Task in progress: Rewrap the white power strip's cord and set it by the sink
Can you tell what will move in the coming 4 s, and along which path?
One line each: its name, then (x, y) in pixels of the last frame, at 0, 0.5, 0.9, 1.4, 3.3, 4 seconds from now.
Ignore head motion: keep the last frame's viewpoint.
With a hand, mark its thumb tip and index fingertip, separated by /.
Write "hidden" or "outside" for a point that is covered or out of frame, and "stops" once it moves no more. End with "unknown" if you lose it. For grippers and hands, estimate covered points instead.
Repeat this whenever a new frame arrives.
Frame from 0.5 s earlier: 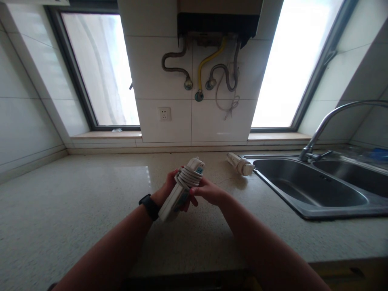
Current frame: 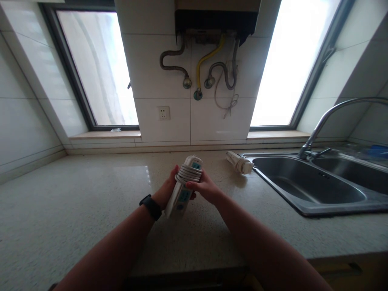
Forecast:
white power strip with blue sockets and wrapped cord: (184, 186) (200, 171) (199, 170) (272, 185) (261, 182) (261, 181)
right hand: (185, 185)/(186, 172) (197, 164)/(204, 159) (199, 169)/(205, 154) (267, 177)/(267, 172) (275, 164)/(275, 165) (259, 177)/(262, 170)

